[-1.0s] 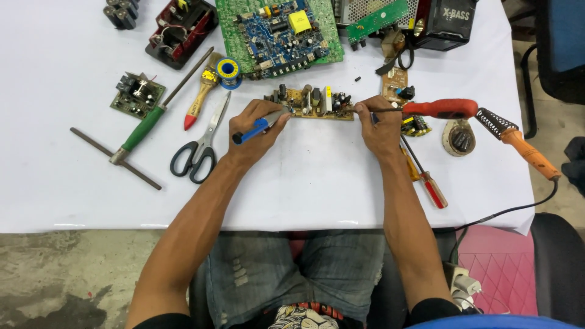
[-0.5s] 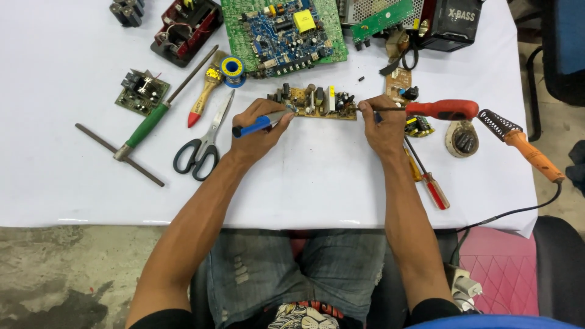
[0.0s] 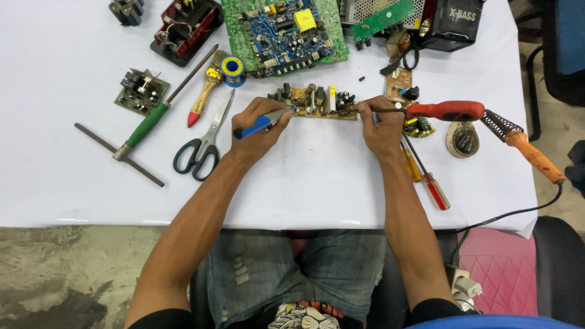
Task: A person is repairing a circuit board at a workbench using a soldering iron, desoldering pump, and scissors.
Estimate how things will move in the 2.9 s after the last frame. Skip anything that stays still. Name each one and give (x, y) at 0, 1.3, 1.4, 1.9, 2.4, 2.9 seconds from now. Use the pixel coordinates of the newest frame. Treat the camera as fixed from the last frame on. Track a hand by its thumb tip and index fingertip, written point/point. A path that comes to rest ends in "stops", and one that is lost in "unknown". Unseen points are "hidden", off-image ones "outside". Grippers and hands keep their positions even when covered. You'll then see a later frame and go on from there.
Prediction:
blue and silver desoldering pump: (262, 122) (258, 112) (251, 100) (274, 84) (294, 77) (276, 77)
left hand: (291, 110)/(286, 107) (287, 106)/(281, 88) (284, 104)/(272, 85) (296, 93)/(287, 79) (304, 93)/(292, 77) (297, 92)/(288, 88)

